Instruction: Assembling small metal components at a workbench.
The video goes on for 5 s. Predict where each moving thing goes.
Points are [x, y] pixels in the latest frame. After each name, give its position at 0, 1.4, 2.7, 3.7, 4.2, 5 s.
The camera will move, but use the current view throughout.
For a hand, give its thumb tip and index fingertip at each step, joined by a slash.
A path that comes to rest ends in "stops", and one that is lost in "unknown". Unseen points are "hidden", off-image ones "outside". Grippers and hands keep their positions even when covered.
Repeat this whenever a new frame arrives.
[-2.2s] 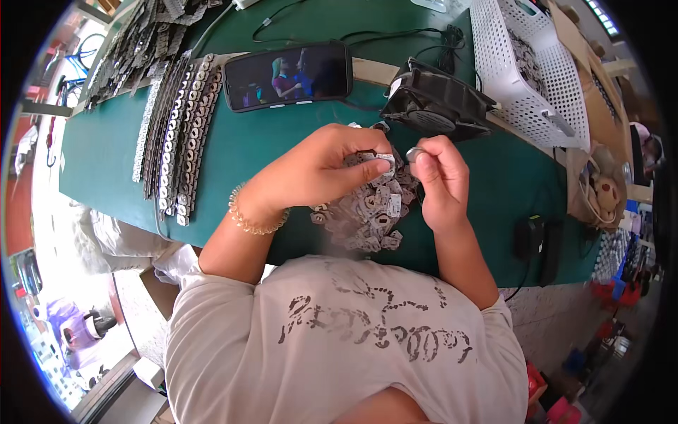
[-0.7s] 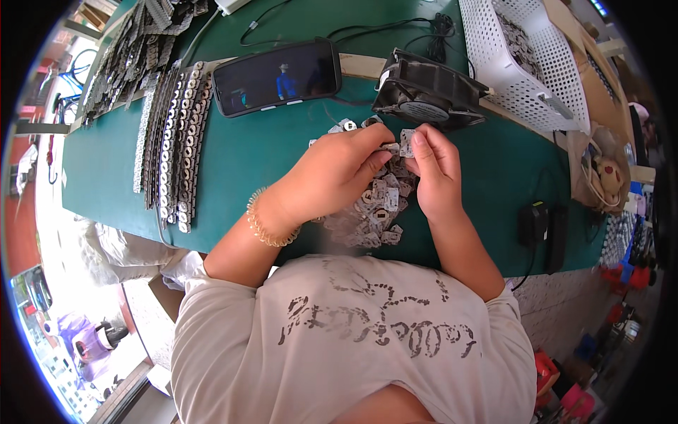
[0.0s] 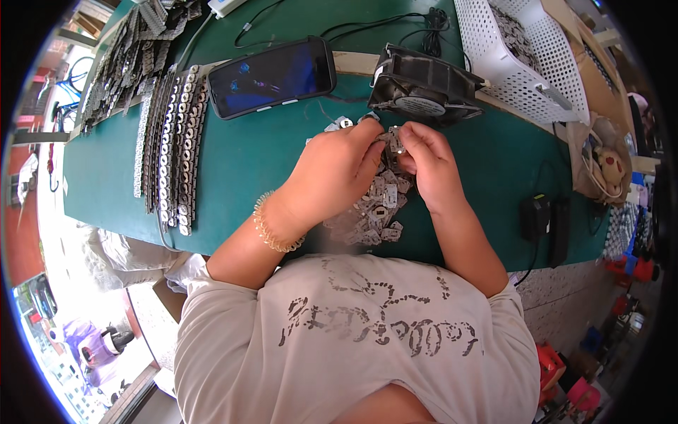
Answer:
short strip of small circuit boards: [386, 139] [377, 151] [394, 162] [387, 140] [384, 139] [387, 151]
left hand: [380, 148]/[371, 143] [382, 153]/[384, 159] [392, 167]/[389, 173] [381, 148]/[373, 143] [377, 144]/[372, 140] [390, 161]/[391, 160]
right hand: [402, 127]/[395, 144] [425, 132]/[415, 148] [412, 154]/[406, 175] [402, 128]/[393, 139] [399, 129]/[390, 140] [402, 133]/[396, 153]

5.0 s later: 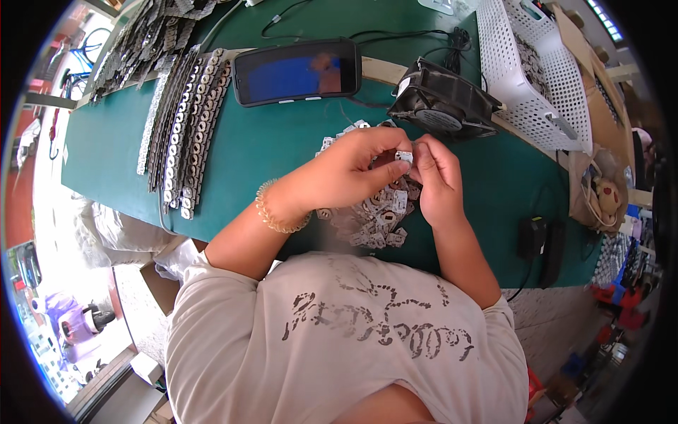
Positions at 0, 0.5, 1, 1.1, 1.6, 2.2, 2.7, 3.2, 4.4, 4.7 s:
short strip of small circuit boards: [404, 158] [399, 155] [407, 150] [413, 151] [424, 152] [428, 154] [424, 149] [416, 138] [410, 136] [409, 137]
long strip of small circuit boards: hidden hidden hidden hidden hidden [178, 108] [304, 138] [331, 164] [319, 165] [319, 163]
left hand: [406, 167]/[407, 167] [399, 161]/[401, 163] [408, 161]/[403, 152] [414, 166]/[406, 154] [219, 70]/[206, 64] [178, 31]/[187, 32] [360, 134]/[367, 110] [384, 146]/[389, 134] [385, 145]/[383, 134] [383, 146]/[383, 138]
right hand: [419, 143]/[410, 161] [415, 151]/[411, 168] [412, 150]/[410, 160] [418, 151]/[412, 160] [435, 145]/[420, 152] [438, 147]/[423, 156] [437, 139]/[421, 155] [426, 127]/[411, 137] [415, 128]/[407, 140] [414, 130]/[409, 143]

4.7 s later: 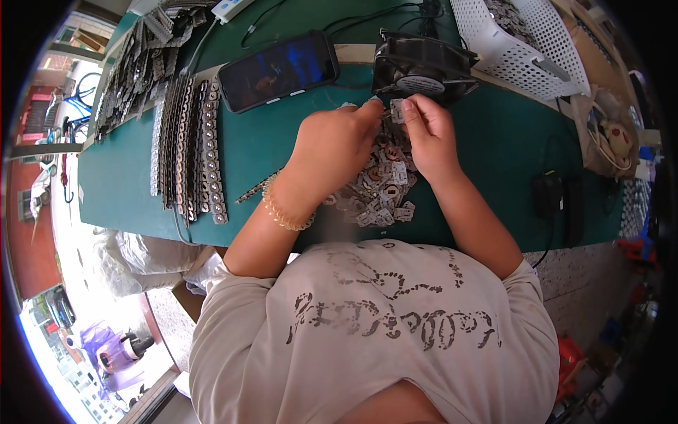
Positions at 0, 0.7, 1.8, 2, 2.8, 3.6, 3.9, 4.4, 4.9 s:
long strip of small circuit boards: [315, 152] [313, 169] [313, 153] [315, 155] [304, 146] [316, 150] stops
left hand: [373, 124]/[372, 116] [371, 148]/[378, 141] [370, 142]/[376, 129] [370, 146]/[369, 139] [369, 126]/[362, 123] [374, 121]/[371, 113] [373, 119]/[369, 111] [373, 121]/[371, 110] [373, 128]/[376, 117]
right hand: [401, 102]/[401, 116] [385, 135]/[380, 132] [389, 133]/[391, 136] [392, 133]/[390, 135] [404, 102]/[398, 118] [398, 103]/[397, 120] [401, 102]/[396, 119] stops

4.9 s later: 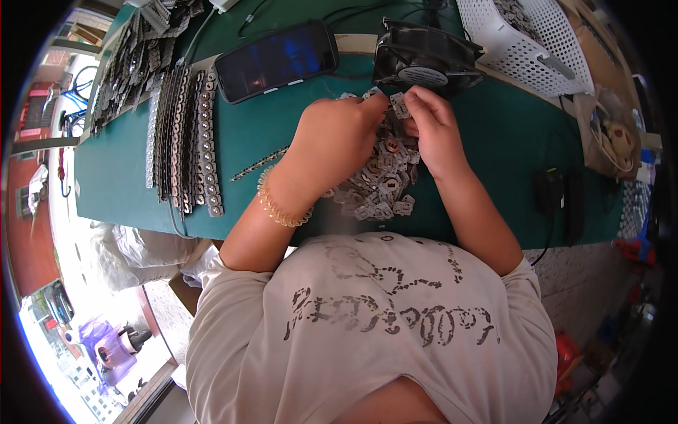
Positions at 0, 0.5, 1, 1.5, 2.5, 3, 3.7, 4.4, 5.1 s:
long strip of small circuit boards: [309, 140] [294, 138] [298, 141] [298, 142] [310, 143] [306, 139] [311, 139] [314, 139] [308, 136]
left hand: [372, 119]/[376, 108] [350, 99]/[349, 88] [364, 114]/[359, 103] [362, 119]/[358, 110] [371, 135]/[381, 117] [365, 143]/[377, 127] [365, 138]/[368, 130] [364, 137]/[368, 124] [373, 119]/[373, 107]
right hand: [405, 93]/[402, 110] [386, 119]/[385, 123] [387, 122]/[390, 125] [381, 139]/[387, 138] [399, 119]/[400, 116] [390, 134]/[394, 134] [392, 127]/[390, 129] [393, 126]/[393, 123] [402, 97]/[400, 110]

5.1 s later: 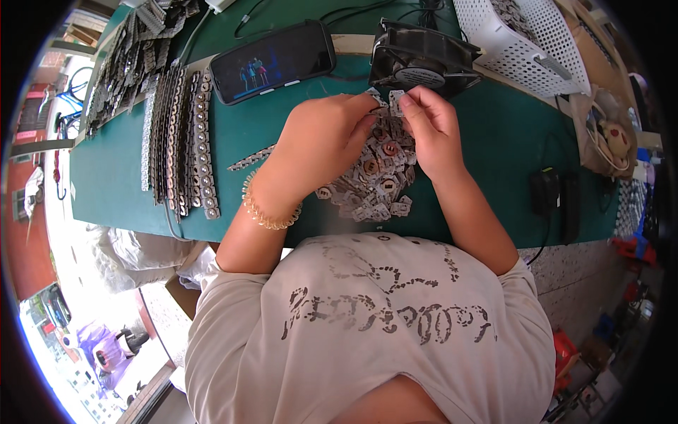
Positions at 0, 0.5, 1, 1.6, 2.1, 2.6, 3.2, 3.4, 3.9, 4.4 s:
left hand: [370, 120]/[370, 108] [368, 117]/[368, 105] [366, 114]/[366, 104] [365, 114]/[364, 103] [362, 119]/[368, 109] [381, 137]/[372, 107] [374, 138]/[367, 125] stops
right hand: [399, 98]/[397, 111] [394, 101]/[391, 115] [392, 100]/[390, 117] [392, 100]/[389, 117] [395, 101]/[392, 116] [386, 115]/[383, 128] [388, 120]/[392, 122] [386, 124]/[388, 124] [383, 127]/[389, 130] [382, 129]/[388, 131]

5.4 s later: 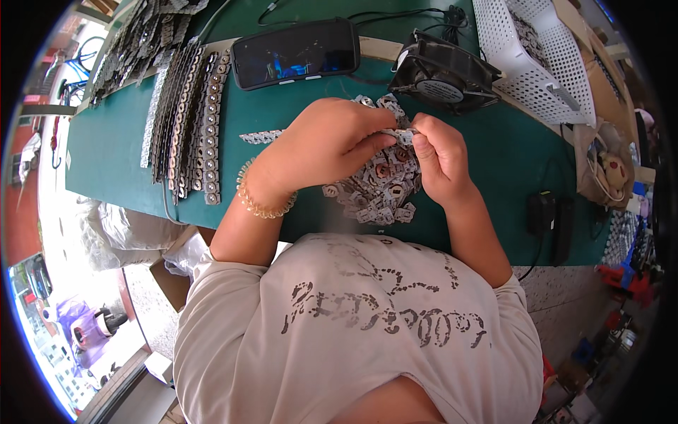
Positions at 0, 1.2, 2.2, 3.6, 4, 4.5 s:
left hand: [385, 142]/[384, 134] [389, 162]/[391, 150] [387, 133]/[390, 122] [389, 124]/[384, 119] stops
right hand: [410, 133]/[409, 135] [409, 146]/[409, 155] [418, 114]/[412, 130] [412, 111]/[407, 129] [412, 106]/[406, 126] [412, 108]/[407, 121]

